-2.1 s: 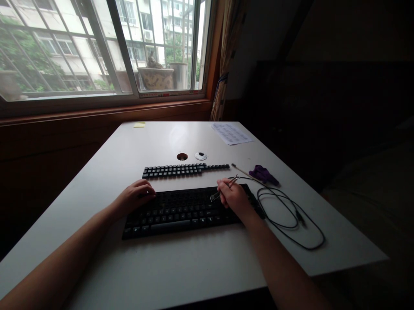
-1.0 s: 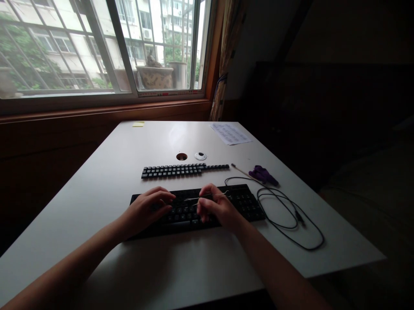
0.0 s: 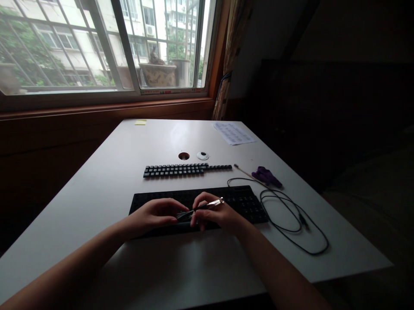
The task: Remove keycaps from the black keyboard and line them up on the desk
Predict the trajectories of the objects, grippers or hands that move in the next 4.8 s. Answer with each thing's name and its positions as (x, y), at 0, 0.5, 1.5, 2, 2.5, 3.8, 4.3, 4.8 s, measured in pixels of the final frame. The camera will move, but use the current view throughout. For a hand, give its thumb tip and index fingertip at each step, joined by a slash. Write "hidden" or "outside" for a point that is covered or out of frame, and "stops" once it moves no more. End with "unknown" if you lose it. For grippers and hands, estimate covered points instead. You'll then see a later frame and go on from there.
metal wire keycap puller: (200, 208) (200, 215) (212, 199) (214, 198) (198, 218) hidden hidden hidden
black keycap: (179, 215) (180, 221) (174, 203) (177, 201) (180, 207) (183, 206) (183, 208) (204, 190)
left hand: (177, 221)/(186, 209) (180, 224)/(187, 213) (172, 203)/(177, 195) (174, 204)/(175, 206) (177, 211)/(182, 205) (177, 213)/(179, 206) (177, 214)/(178, 208) (178, 218)/(185, 211)
right hand: (197, 214)/(196, 209) (198, 221)/(194, 215) (203, 201)/(203, 213) (206, 198)/(199, 201) (190, 215)/(183, 209) (191, 210)/(187, 204) (189, 212)/(186, 205) (206, 193)/(203, 189)

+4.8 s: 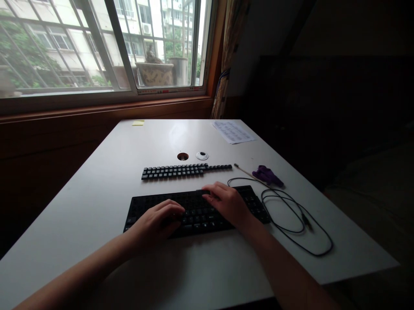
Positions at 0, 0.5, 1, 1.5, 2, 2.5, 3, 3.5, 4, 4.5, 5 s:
black keycap: (203, 192) (210, 175) (208, 176) (208, 175) (206, 171) stops
left hand: (177, 222)/(184, 215) (174, 236)/(189, 217) stops
right hand: (205, 195)/(202, 191) (214, 177)/(212, 174) (212, 177)/(210, 175) (216, 177)/(211, 173) (213, 181)/(208, 173) stops

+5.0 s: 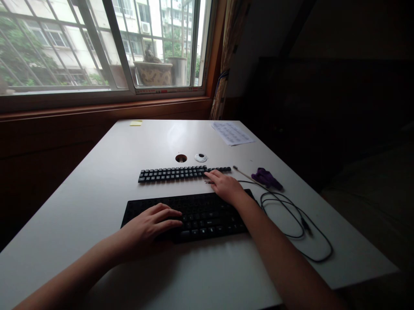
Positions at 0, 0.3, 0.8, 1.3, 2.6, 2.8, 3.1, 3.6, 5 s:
metal wire keycap puller: (212, 183) (213, 183) (221, 178) (237, 173) (235, 200) (239, 197) (235, 196) (228, 198) (189, 210)
black keycap: hidden hidden hidden hidden (224, 210) (224, 208) (222, 206) (215, 205) (170, 213)
left hand: (171, 241)/(184, 226) (171, 241)/(184, 226) (171, 241)/(184, 226) (171, 241)/(184, 225) (158, 207)/(165, 196) (158, 208)/(165, 200) (158, 208)/(165, 200) (159, 208)/(166, 202) (169, 218)/(171, 209)
right hand: (213, 184)/(205, 173) (213, 184)/(206, 173) (217, 178)/(212, 171) (233, 169)/(229, 178) (226, 198)/(230, 206) (229, 192)/(232, 203) (231, 189)/(232, 195) (229, 190)/(227, 197) (194, 206)/(186, 204)

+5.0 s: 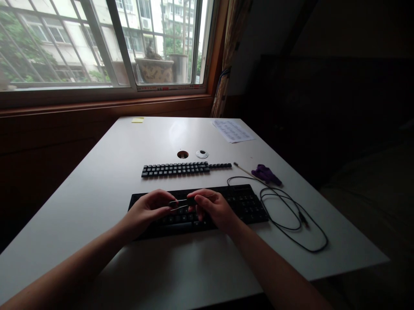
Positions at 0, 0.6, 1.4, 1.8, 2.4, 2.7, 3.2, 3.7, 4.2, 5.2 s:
metal wire keycap puller: (191, 202) (191, 200) (192, 204) (196, 211) (196, 218) (195, 224) (189, 232) (220, 196) (222, 196) (213, 218)
black keycap: (173, 205) (171, 202) (166, 195) (168, 196) (168, 196) (168, 195) (167, 195) (156, 184) (145, 177) (170, 200)
left hand: (173, 209)/(175, 202) (171, 205)/(173, 199) (166, 199)/(166, 193) (168, 202)/(168, 195) (168, 201)/(167, 194) (168, 201)/(167, 194) (167, 200)/(167, 193) (156, 189)/(155, 183) (145, 179)/(143, 175) (166, 205)/(169, 201)
right hand: (196, 198)/(189, 197) (196, 196)/(190, 197) (193, 200)/(188, 204) (188, 210)/(184, 211) (187, 220)/(180, 220) (185, 227)/(179, 224) (182, 240)/(181, 238) (215, 191)/(209, 195) (218, 184)/(215, 198) (202, 209)/(199, 210)

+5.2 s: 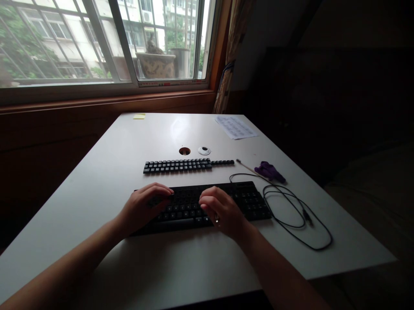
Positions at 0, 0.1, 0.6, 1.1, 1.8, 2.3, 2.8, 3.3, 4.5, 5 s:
metal wire keycap puller: (215, 214) (211, 214) (208, 217) (207, 215) (208, 214) (218, 211) (226, 189) (231, 175) (229, 175) (226, 173)
black keycap: (171, 196) (175, 204) (181, 215) (181, 214) (183, 213) (196, 201) (221, 173) (220, 175) (217, 171) (216, 166)
left hand: (167, 201)/(170, 197) (171, 207)/(175, 204) (176, 219)/(180, 216) (176, 220)/(178, 218) (177, 220)/(181, 218) (162, 199)/(167, 197) (141, 189)/(143, 189) stops
right hand: (204, 205)/(201, 206) (197, 211)/(193, 210) (187, 221)/(185, 215) (185, 222)/(184, 212) (188, 218)/(186, 212) (202, 206)/(199, 200) (227, 177)/(225, 173) (223, 175)/(223, 175) (223, 174)/(218, 172) (222, 172)/(216, 169)

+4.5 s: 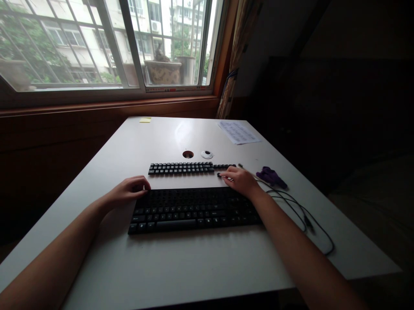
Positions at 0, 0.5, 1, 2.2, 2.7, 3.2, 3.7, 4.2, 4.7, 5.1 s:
right hand: (225, 178)/(220, 176) (224, 176)/(218, 173) (225, 176)/(218, 171) (224, 176)/(217, 169) (224, 177)/(216, 169) (224, 177)/(216, 169) (224, 177)/(216, 169) (224, 177)/(215, 169) (223, 177)/(215, 168) (229, 170)/(224, 169)

